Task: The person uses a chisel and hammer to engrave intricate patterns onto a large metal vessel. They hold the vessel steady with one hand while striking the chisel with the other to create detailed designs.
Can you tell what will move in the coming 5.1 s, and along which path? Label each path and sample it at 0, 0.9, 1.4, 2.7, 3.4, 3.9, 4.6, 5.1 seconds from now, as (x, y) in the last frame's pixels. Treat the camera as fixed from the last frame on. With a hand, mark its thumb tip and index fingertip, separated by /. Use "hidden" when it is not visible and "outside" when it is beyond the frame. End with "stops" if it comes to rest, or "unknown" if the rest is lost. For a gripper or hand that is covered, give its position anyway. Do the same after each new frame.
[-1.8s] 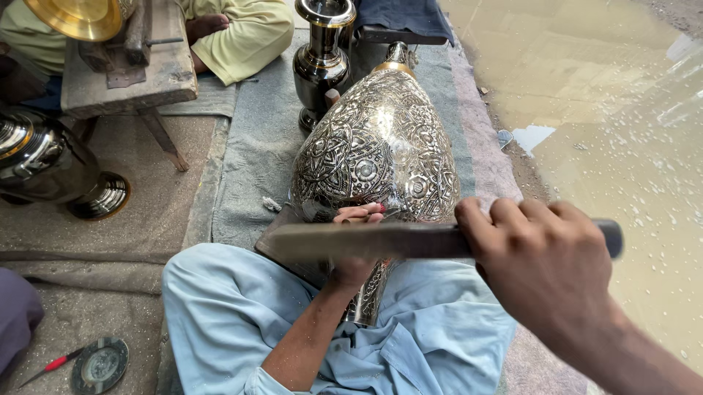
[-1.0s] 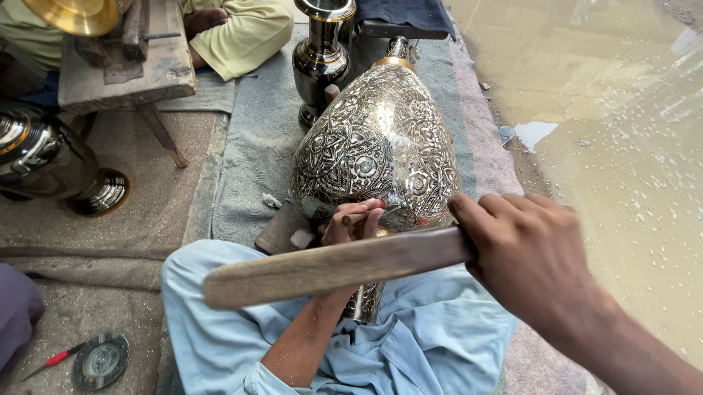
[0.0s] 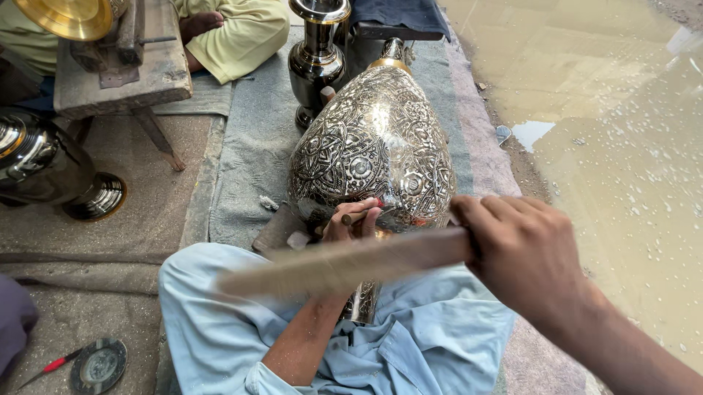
flat wooden mallet stick: (384, 259) (422, 244) (443, 240) (455, 232) (455, 232) (458, 233) (464, 237) (508, 283)
small metal chisel: (354, 218) (359, 218) hidden hidden hidden hidden hidden (320, 166)
left hand: (377, 212)/(366, 206) (383, 215)/(377, 208) (382, 214)/(379, 206) (383, 212)/(381, 204) (385, 214)/(383, 201) (392, 217)/(384, 204) (388, 214)/(385, 202) (339, 172)/(331, 159)
right hand: (452, 234)/(453, 209) (480, 226)/(476, 206) (478, 232)/(479, 214) (480, 232)/(488, 214) (480, 228)/(488, 210) (482, 222)/(490, 201) (505, 232)/(512, 225) (471, 272)/(480, 269)

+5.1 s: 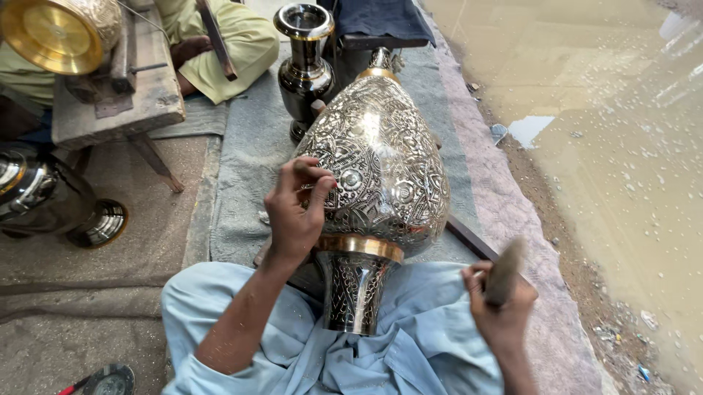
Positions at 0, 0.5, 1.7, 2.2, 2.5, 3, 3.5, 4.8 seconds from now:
flat wooden mallet stick: (503, 276) (466, 241) (451, 269) (489, 270) (526, 283) (475, 288) (473, 240) (503, 277)
small metal chisel: (306, 173) (389, 203) (400, 222) (402, 225) (398, 224) (399, 221) (396, 221) (394, 218)
left hand: (325, 179)/(316, 167) (387, 217)/(399, 206) (378, 233)/(409, 223) (376, 231)/(411, 224) (379, 235)/(403, 223) (380, 230)/(401, 217) (378, 230)/(402, 218) (379, 227)/(398, 214)
right hand: (465, 268)/(474, 264) (440, 283)/(448, 292) (441, 285)/(449, 281) (447, 285)/(455, 283) (453, 280)/(460, 275) (456, 272)/(466, 264) (456, 275)/(462, 267) (459, 268)/(472, 267)

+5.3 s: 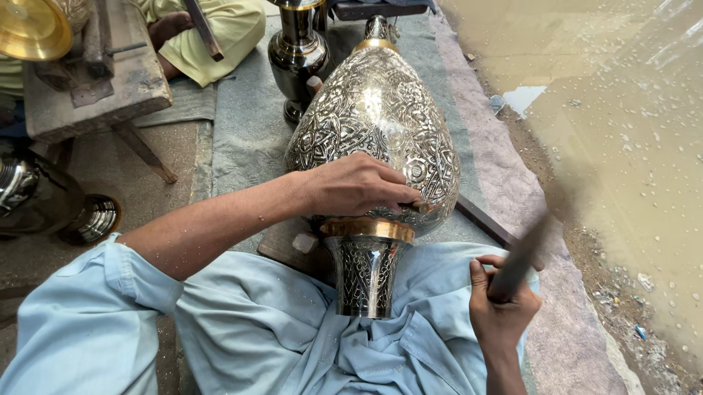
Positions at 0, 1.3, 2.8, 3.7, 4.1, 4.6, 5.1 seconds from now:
large engraved metal vase: (373, 148) (373, 148) (373, 148) (370, 159) (374, 168) stops
flat wooden mallet stick: (528, 244) (492, 259) (465, 215) (401, 271) (462, 271) (471, 270) (517, 254)
small metal chisel: (415, 205) (410, 199) (402, 197) (318, 312) (343, 314) (334, 320) (255, 283)
left hand: (394, 215)/(418, 202) (394, 210)/(415, 193) (384, 200)/(408, 187) (340, 319)/(322, 305) (343, 309)/(333, 320) (342, 311)/(330, 321) (263, 299)/(259, 264)
right hand: (472, 259)/(485, 254) (475, 250)/(486, 243) (479, 236)/(485, 221) (384, 304)/(395, 292) (399, 314)/(413, 308) (398, 316)/(417, 310) (463, 318)/(480, 307)

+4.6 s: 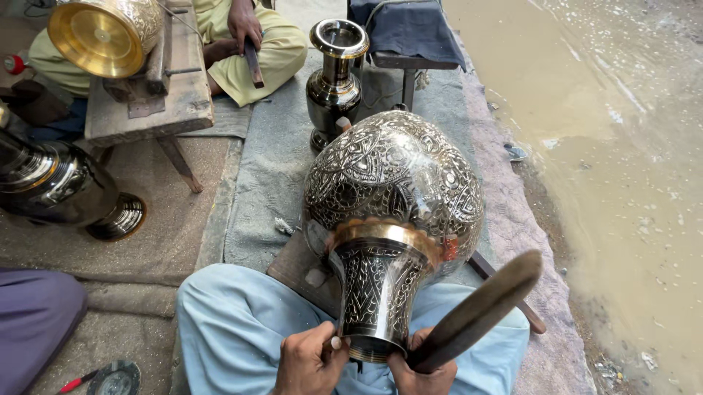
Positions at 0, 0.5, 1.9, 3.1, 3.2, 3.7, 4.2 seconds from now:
flat wooden mallet stick: (475, 315) (523, 306) (630, 352) (516, 197) (609, 208) (544, 193) (505, 189)
small metal chisel: (334, 345) (266, 295) (388, 160) (458, 185) (457, 185) (444, 176) (436, 174)
left hand: (342, 336)/(330, 344) (271, 312)/(272, 278) (408, 174)/(402, 166) (445, 200)/(460, 182) (445, 199)/(459, 180) (440, 190)/(448, 171) (435, 190)/(434, 173)
right hand: (396, 351)/(416, 348) (461, 363)/(480, 355) (656, 311)/(638, 328) (528, 260)/(534, 243) (533, 253)/(536, 243) (541, 229)/(547, 217) (547, 230)/(548, 213)

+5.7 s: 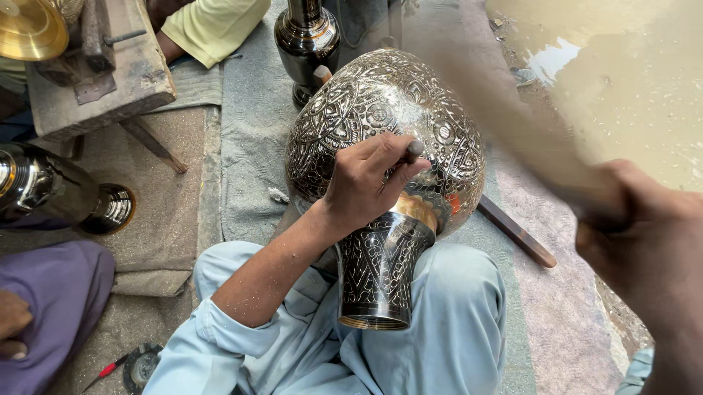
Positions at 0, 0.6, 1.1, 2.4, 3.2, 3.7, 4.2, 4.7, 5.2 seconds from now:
flat wooden mallet stick: (533, 143) (557, 111) (479, 123) (597, 143) (459, 149) (467, 179) (458, 165) (455, 129) (462, 167)
small metal chisel: (408, 155) (372, 150) (383, 153) (416, 153) (411, 164) (411, 164) (411, 165) (411, 165) (401, 168)
left hand: (426, 166)/(420, 143) (396, 153)/(387, 138) (404, 162)/(390, 152) (421, 171)/(420, 148) (422, 177)/(421, 152) (414, 175)/(420, 157) (423, 181)/(414, 169) (418, 180)/(415, 161) (416, 178)/(411, 165)
right hand: (573, 208)/(579, 187) (606, 199)/(615, 180) (616, 195)/(613, 144) (564, 194)/(566, 173) (578, 199)/(565, 172) (580, 209)/(570, 179) (566, 218)/(569, 186) (559, 190)/(550, 174) (563, 223)/(551, 194)

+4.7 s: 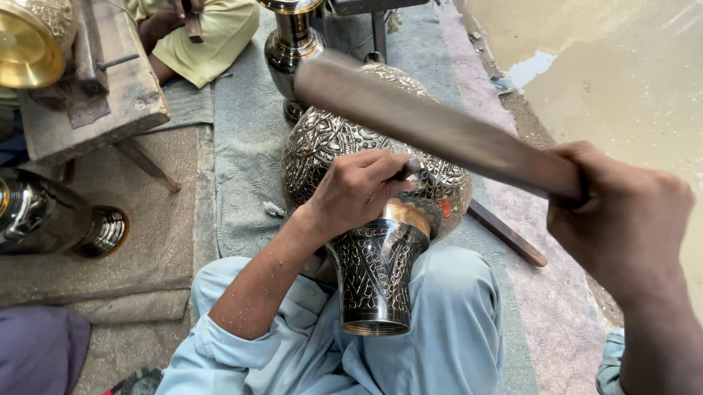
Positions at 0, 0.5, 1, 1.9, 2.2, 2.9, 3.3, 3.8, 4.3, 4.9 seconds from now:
flat wooden mallet stick: (448, 134) (456, 170) (616, 187) (469, 187) (569, 198) (625, 246) (588, 216) (563, 220) (486, 193) (635, 249)
small metal chisel: (408, 170) (398, 173) (438, 169) (392, 167) (437, 178) (435, 184) (437, 185) (437, 185) (430, 181) (435, 180)
left hand: (415, 184)/(411, 166) (413, 182)/(408, 170) (424, 180)/(443, 161) (404, 177)/(402, 160) (423, 193)/(443, 173) (423, 201)/(443, 180) (421, 200)/(438, 181) (422, 199)/(441, 178) (422, 197)/(435, 177) (423, 195)/(435, 174)
right hand: (549, 189)/(540, 174) (555, 221)/(542, 194) (536, 231)/(543, 227) (513, 239)/(516, 228) (525, 244)/(533, 246) (512, 247)/(520, 241) (517, 239)/(527, 237) (516, 241)/(520, 235) (515, 236)/(528, 233) (533, 225)/(541, 221)

